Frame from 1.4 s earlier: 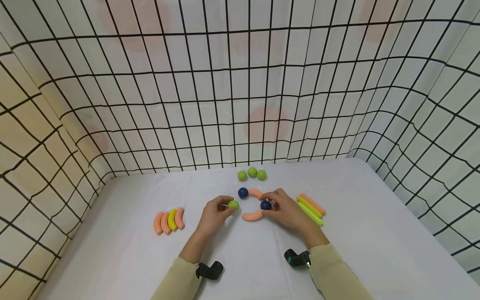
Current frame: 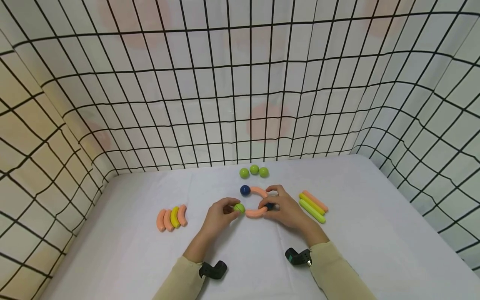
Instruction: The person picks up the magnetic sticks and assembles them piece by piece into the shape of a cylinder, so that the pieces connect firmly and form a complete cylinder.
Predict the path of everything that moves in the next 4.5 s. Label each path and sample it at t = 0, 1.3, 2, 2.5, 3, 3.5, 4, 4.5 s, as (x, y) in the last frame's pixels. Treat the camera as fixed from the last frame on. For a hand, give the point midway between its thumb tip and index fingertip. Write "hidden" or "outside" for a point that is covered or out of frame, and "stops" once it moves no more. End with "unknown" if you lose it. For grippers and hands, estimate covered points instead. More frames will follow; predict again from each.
left hand: (244, 207) (243, 206) (229, 203) (212, 201) (196, 199) (177, 199) (166, 204) (164, 209)
right hand: (263, 211) (267, 199) stops

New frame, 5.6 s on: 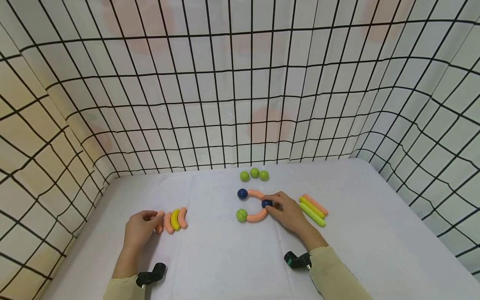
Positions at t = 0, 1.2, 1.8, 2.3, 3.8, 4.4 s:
curved pink magnetic stick: (160, 222) (157, 214) (166, 208) (183, 206) (230, 202) (233, 203)
left hand: (164, 215) (163, 206) (172, 200) (187, 198) (234, 195) (236, 197)

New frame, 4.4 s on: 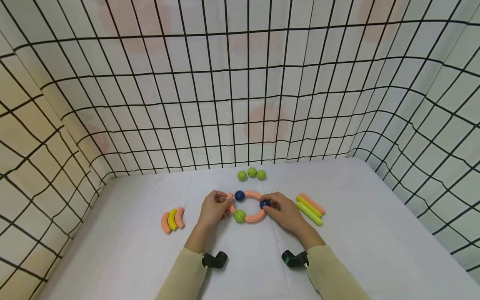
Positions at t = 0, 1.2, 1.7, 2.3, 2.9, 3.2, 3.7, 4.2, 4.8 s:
left hand: (234, 197) (237, 201) (236, 201) (240, 207) (241, 210) stops

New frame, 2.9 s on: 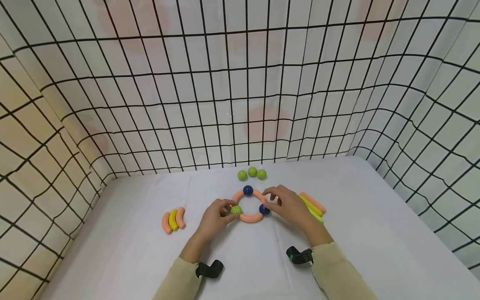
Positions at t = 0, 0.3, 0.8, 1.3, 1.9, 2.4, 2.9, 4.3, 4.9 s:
straight pink magnetic stick: (313, 202) (313, 202) (313, 202) (313, 202) (311, 200) (312, 199) (312, 199) (307, 187) (279, 187)
right hand: (267, 199) (275, 190) (300, 183) (309, 189) (310, 193) (311, 192) (311, 194) (307, 178) (282, 180)

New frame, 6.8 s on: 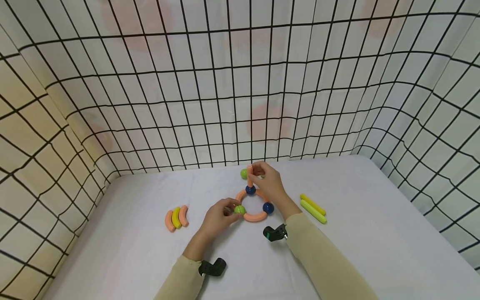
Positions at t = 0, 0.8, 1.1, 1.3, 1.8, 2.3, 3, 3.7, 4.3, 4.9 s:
straight yellow magnetic stick: (313, 204) (313, 204) (313, 204) (313, 204) (313, 204) (313, 204) (308, 201) (311, 199) (306, 189) (281, 187)
right hand: (252, 171) (256, 171) (265, 171) (272, 173) (291, 182) (307, 188) (312, 193) (312, 195) (305, 184) (283, 178)

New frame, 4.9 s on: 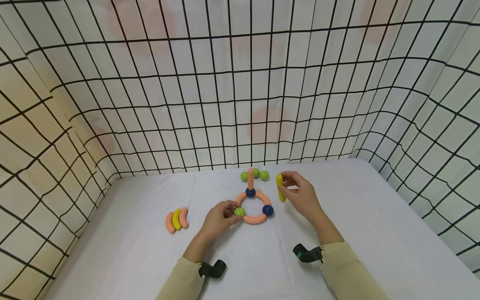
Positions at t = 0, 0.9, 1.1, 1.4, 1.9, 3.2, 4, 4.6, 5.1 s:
straight yellow magnetic stick: (281, 187) (248, 196) (243, 198) (239, 198) stops
right hand: (282, 181) (251, 189) (247, 192) (242, 194) (241, 195) (263, 193) (295, 190) (304, 198) (305, 202)

